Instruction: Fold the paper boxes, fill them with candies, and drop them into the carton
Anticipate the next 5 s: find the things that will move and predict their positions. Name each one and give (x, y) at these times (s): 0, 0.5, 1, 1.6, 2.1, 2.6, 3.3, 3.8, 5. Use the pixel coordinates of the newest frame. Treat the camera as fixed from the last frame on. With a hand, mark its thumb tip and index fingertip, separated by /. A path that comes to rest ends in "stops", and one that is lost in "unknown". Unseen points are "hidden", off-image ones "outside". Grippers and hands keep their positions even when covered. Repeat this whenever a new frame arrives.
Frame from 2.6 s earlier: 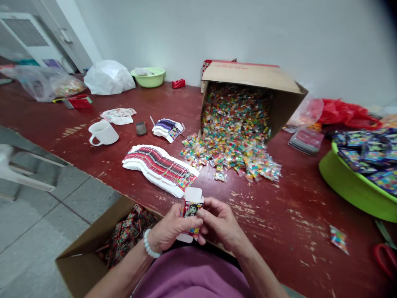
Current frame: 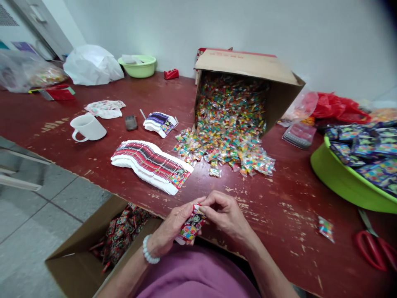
red printed paper candy box: (191, 225) (192, 223) (192, 224) (177, 215) (187, 210) (197, 229) (189, 220) (189, 222) (191, 225)
small clear packet of colorful candies: (215, 172) (215, 172) (215, 172) (215, 177) (209, 210) hidden hidden hidden hidden
left hand: (196, 206)/(205, 198) (195, 205)/(203, 198) (197, 204)/(205, 196) (183, 211)/(180, 196) (186, 210)/(178, 203) (205, 236)/(210, 213) (190, 198)/(202, 204) (192, 202)/(196, 198) (191, 198)/(204, 197)
right hand: (201, 207)/(202, 212) (200, 211)/(199, 214) (202, 212)/(195, 214) (216, 178)/(214, 177) (207, 209)/(207, 204) (204, 213)/(197, 209) (207, 212)/(206, 204) (200, 211)/(201, 208) (203, 211)/(198, 204)

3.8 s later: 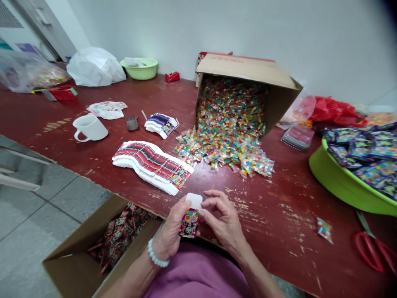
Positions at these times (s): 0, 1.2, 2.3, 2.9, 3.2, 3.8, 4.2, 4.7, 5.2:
red printed paper candy box: (180, 177) (180, 177) (180, 177) (181, 178) (182, 178) (182, 224) (187, 221) (195, 210) (197, 212)
left hand: (193, 201)/(196, 198) (191, 197)/(204, 197) (188, 199)/(196, 197) unknown
right hand: (201, 210)/(202, 207) (203, 210)/(199, 204) (187, 237)/(187, 202) (183, 180)/(190, 165) (181, 179)/(191, 169) (194, 194)/(194, 196) (200, 204)/(194, 196) (204, 201)/(200, 201) (205, 204)/(206, 199)

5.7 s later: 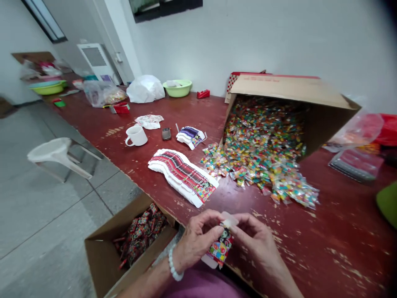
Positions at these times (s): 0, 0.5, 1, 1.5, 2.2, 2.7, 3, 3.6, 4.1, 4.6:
red printed paper candy box: (220, 243) (219, 242) (220, 238) (218, 235) (201, 231) (219, 225) (226, 247) (219, 236) stops
small clear packet of colorful candies: hidden hidden hidden hidden (258, 190) (242, 223) (238, 225) hidden hidden hidden
left hand: (225, 229)/(224, 220) (220, 216)/(231, 217) (219, 215)/(232, 216) (222, 217)/(228, 214) (208, 219)/(209, 210) (217, 226)/(212, 210) (227, 258)/(231, 240) (223, 216)/(230, 221) (220, 214)/(225, 212) (220, 214)/(225, 216)
right hand: (230, 226)/(231, 219) (231, 227)/(229, 229) (227, 221)/(227, 225) (225, 228)/(218, 227) (257, 186)/(251, 187) (249, 219)/(248, 222) (246, 220)/(244, 223) (239, 227)/(234, 220) (230, 227)/(227, 226) (229, 227)/(228, 228)

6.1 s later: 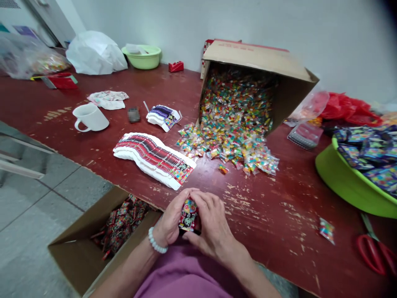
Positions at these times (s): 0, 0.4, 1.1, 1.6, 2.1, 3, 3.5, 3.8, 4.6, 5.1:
red printed paper candy box: (189, 215) (166, 220) hidden hidden hidden hidden hidden hidden hidden hidden
red printed paper candy box: (182, 171) (182, 171) (184, 174) (190, 225) (195, 211) (193, 220) (193, 217) (195, 217) (191, 213) (147, 243)
small clear packet of colorful candies: (223, 169) (223, 169) (223, 169) (223, 169) (223, 169) (223, 169) (223, 169) (223, 169) (223, 169) (224, 179)
left hand: (190, 192)/(198, 190) (169, 200)/(176, 195) (156, 189)/(154, 177) (202, 236)/(210, 235) (209, 214)/(208, 213) (198, 204)/(195, 199) (193, 195)/(207, 196) (195, 196)/(210, 205) (201, 208)/(202, 199) (160, 242)/(166, 228)
right hand: (188, 233)/(188, 196) (168, 233)/(169, 195) (195, 167)/(198, 167) (203, 198)/(202, 195) (205, 199)/(201, 205) (202, 201)/(204, 196) (204, 201)/(201, 207) (204, 196)/(200, 202) (217, 175)/(217, 168) (228, 171)/(222, 175)

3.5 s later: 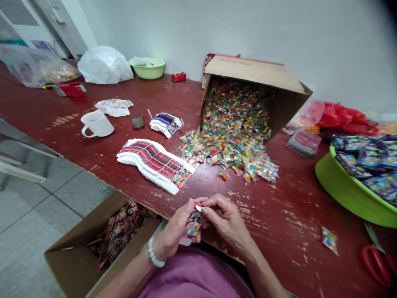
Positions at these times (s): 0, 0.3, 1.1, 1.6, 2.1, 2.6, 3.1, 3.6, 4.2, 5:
red printed paper candy box: (194, 223) (195, 223) (192, 219) (148, 248) (179, 208) (191, 227) (188, 220) (186, 221) (187, 224) (184, 225)
small clear packet of colorful candies: (223, 175) (223, 175) (224, 175) (224, 185) (199, 216) hidden hidden hidden hidden hidden
left hand: (194, 200)/(207, 202) (196, 201)/(211, 211) (202, 213)/(203, 204) (160, 248)/(166, 233) (178, 203)/(174, 192) (200, 240)/(204, 223) (195, 204)/(199, 206) (189, 200)/(195, 202) (190, 199)/(199, 207) (189, 201)/(196, 199)
right hand: (205, 207)/(202, 212) (205, 201)/(201, 207) (217, 180)/(218, 174) (229, 177)/(223, 181) (200, 214)/(201, 213) (205, 207)/(198, 203) (207, 206)/(204, 201) (197, 210)/(198, 209) (197, 210)/(196, 214) (186, 240)/(188, 205)

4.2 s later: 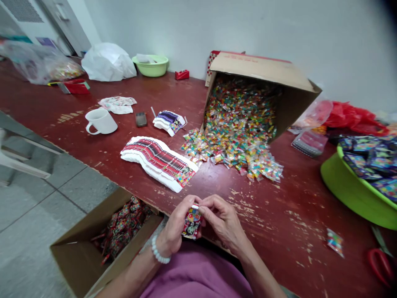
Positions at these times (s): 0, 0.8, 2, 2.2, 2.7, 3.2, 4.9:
red printed paper candy box: (185, 174) (185, 174) (182, 180) (185, 178) (189, 211) (192, 201) (193, 216)
left hand: (195, 197)/(204, 206) (193, 199)/(200, 197) (170, 187)/(172, 178) (168, 186)/(170, 178) (194, 234)/(208, 221) (208, 208)/(204, 212) (191, 191)/(208, 198)
right hand: (201, 208)/(200, 213) (190, 238)/(193, 203) (188, 176)/(196, 167) (197, 169)/(198, 174) (199, 189)/(199, 193) (198, 199)/(194, 198) (200, 200)/(199, 201)

